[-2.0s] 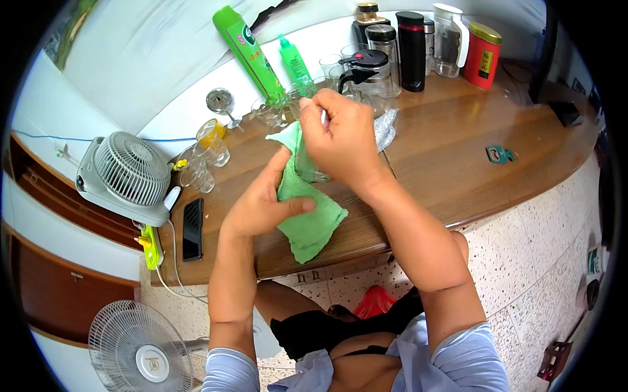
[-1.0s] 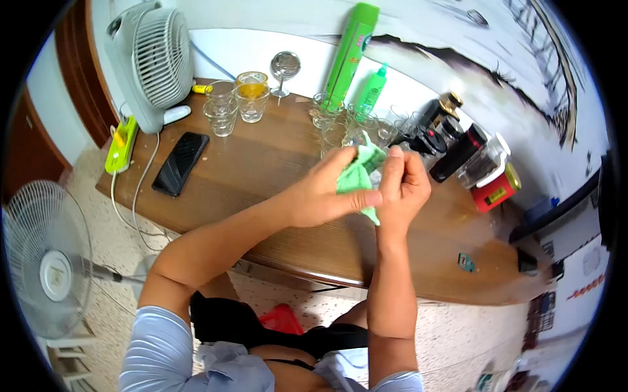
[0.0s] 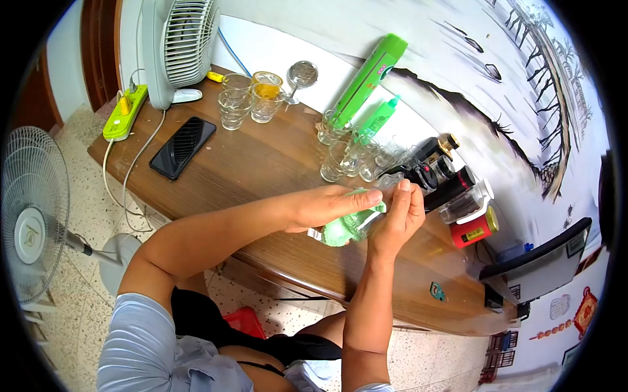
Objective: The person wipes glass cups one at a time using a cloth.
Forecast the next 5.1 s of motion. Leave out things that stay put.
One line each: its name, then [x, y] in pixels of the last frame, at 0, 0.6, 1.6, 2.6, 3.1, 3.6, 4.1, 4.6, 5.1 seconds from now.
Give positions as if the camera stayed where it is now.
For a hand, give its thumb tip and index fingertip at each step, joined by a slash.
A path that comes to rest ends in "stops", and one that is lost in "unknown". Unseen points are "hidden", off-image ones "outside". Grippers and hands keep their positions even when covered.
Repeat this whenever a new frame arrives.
green cloth: [345, 225] [341, 189] [323, 227] [326, 236] [337, 237] [327, 238] [327, 226] [344, 232] [339, 163]
clear glass cup: [371, 208] [330, 217] [350, 205] [349, 216] [382, 204] [349, 219] [344, 186] [342, 167] [324, 164]
left hand: [375, 194]/[373, 220] [355, 150]/[368, 168] [358, 176]/[367, 168] [370, 192]/[383, 168] [376, 202]/[371, 206] [368, 174]/[383, 188] [354, 145]/[369, 165] [363, 166]/[352, 146] [339, 122]/[340, 134]
right hand: [405, 183]/[391, 195] [342, 190]/[352, 209] [374, 177]/[371, 195] [388, 176]/[370, 192] [412, 181]/[392, 188] [378, 182]/[361, 179] [350, 179]/[379, 153] [345, 187]/[340, 184] [330, 186]/[340, 157]

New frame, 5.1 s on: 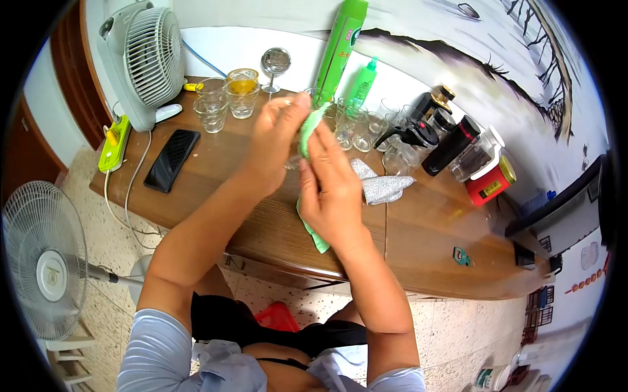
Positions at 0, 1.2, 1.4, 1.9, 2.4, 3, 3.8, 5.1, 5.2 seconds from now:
green cloth: [309, 137] [325, 138] [320, 146] [337, 137] [348, 213] [312, 196] [317, 205] [315, 158] [317, 163]
clear glass cup: [296, 142] [298, 139] [295, 131] [303, 140] [275, 121] [303, 160] [316, 175] [317, 143] [323, 143]
left hand: [298, 96]/[307, 107] [291, 102]/[312, 112] [285, 100]/[305, 114] [292, 109]/[314, 120] [258, 92]/[287, 95] [296, 110]/[307, 131] [306, 117]/[299, 154] [316, 123]/[298, 145] [316, 122]/[301, 150]
right hand: [306, 163]/[308, 130] [315, 154]/[342, 118] [314, 157]/[336, 122] [336, 155]/[344, 125] [298, 168]/[325, 132] [337, 142]/[305, 138] [344, 137]/[304, 153] [311, 173]/[337, 135] [316, 175]/[345, 131]

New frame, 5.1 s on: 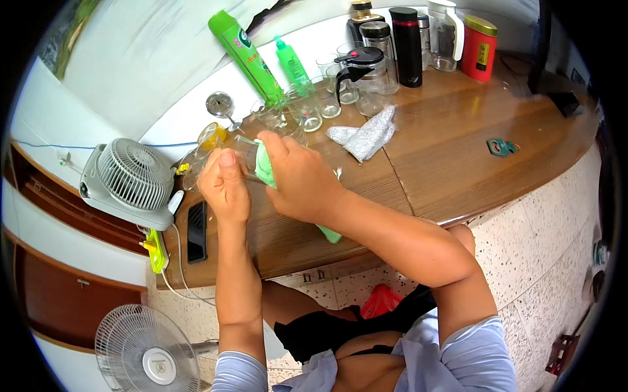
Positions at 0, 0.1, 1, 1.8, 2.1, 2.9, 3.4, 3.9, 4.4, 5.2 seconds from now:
green cloth: [265, 167] [265, 171] [327, 224] [322, 199] [300, 138] [317, 187] [343, 176] [308, 198] [286, 179] [242, 161]
clear glass cup: [247, 159] [250, 156] [271, 191] [276, 180] [282, 170] [296, 177] [278, 170] [272, 170] [243, 159] [235, 149]
left hand: [226, 151]/[240, 170] [224, 151]/[243, 173] [216, 147]/[245, 148] [239, 143]/[306, 163] [264, 150]/[294, 146] [277, 154]/[307, 147] [260, 147]/[288, 128] [243, 137]/[282, 126] [209, 142]/[244, 126] [204, 144]/[239, 129]
right hand: [274, 180]/[266, 136] [276, 179]/[262, 131] [252, 160]/[248, 146] [262, 137]/[262, 140] [267, 130]/[271, 123] [318, 86]/[296, 96] [275, 132]/[277, 123] [261, 141]/[276, 117] [267, 149]/[270, 125] [246, 188]/[244, 178]

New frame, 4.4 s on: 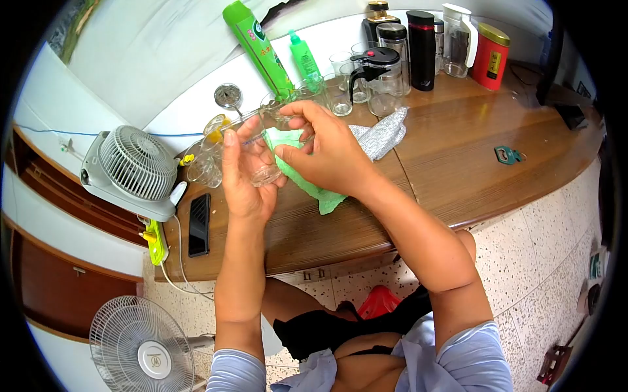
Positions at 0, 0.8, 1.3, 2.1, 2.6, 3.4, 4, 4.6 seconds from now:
green cloth: [299, 174] [256, 153] [274, 154] [282, 151] [265, 163] [321, 165] [291, 180] [270, 207]
clear glass cup: [255, 152] [247, 141] [269, 149] [285, 161] [272, 155] [306, 165] [289, 182] [280, 177]
left hand: [222, 132]/[258, 118] [215, 134]/[252, 121] [253, 136]/[289, 121] [268, 134]/[301, 133] [240, 133]/[288, 126] [279, 134]/[315, 132] [265, 135]/[305, 129] [256, 131]/[291, 136]
right hand: [281, 142]/[285, 119] [259, 182]/[257, 171] [277, 139]/[273, 112] [286, 130]/[280, 123] [270, 156]/[263, 144] [315, 99]/[313, 101] [280, 138]/[279, 131] [259, 163]/[259, 154]

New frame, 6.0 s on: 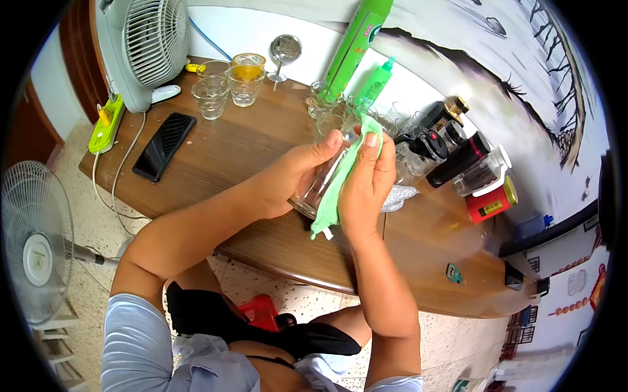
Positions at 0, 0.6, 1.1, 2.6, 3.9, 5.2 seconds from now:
green cloth: [339, 184] [303, 186] [333, 185] [324, 137] [313, 219] [283, 211]
clear glass cup: [322, 179] [297, 181] [316, 182] [307, 169] [349, 191] [331, 192]
left hand: [333, 126]/[363, 152] [317, 120]/[341, 143] [324, 118]/[356, 145] [309, 110]/[313, 127] [342, 145]/[362, 169] [315, 136]/[326, 141]
right hand: [372, 136]/[356, 131] [316, 156]/[316, 130] [361, 143]/[351, 131] [303, 158]/[330, 154] [367, 135]/[367, 153] [324, 167]/[328, 187]

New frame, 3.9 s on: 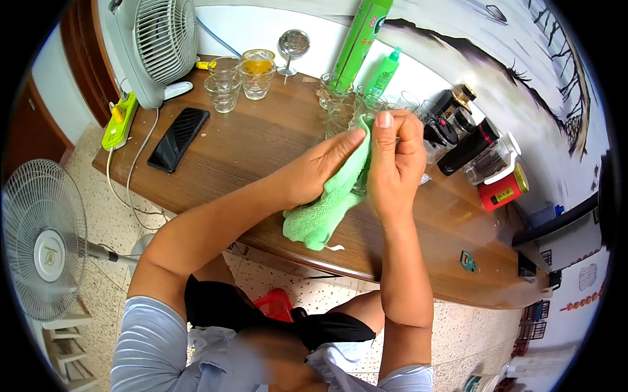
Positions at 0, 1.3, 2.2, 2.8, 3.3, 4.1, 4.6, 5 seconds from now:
green cloth: [329, 201] [298, 195] [309, 216] [338, 210] [302, 194] [300, 202] [321, 194] [288, 195]
clear glass cup: [363, 171] [345, 173] [357, 181] [376, 179] [343, 168] [343, 167] [343, 164] [340, 160]
left hand: [354, 128]/[375, 152] [328, 122]/[338, 127] [331, 121]/[352, 130] [352, 133]/[369, 143] [324, 106]/[351, 127] [321, 105]/[351, 127] [318, 87]/[361, 119] [309, 92]/[335, 113]
right hand: [378, 117]/[378, 135] [338, 148]/[342, 168] [349, 147]/[352, 159] [399, 126]/[392, 146] [326, 160]/[337, 169] [331, 161]/[335, 163] [352, 140]/[352, 129] [309, 169]/[345, 139]

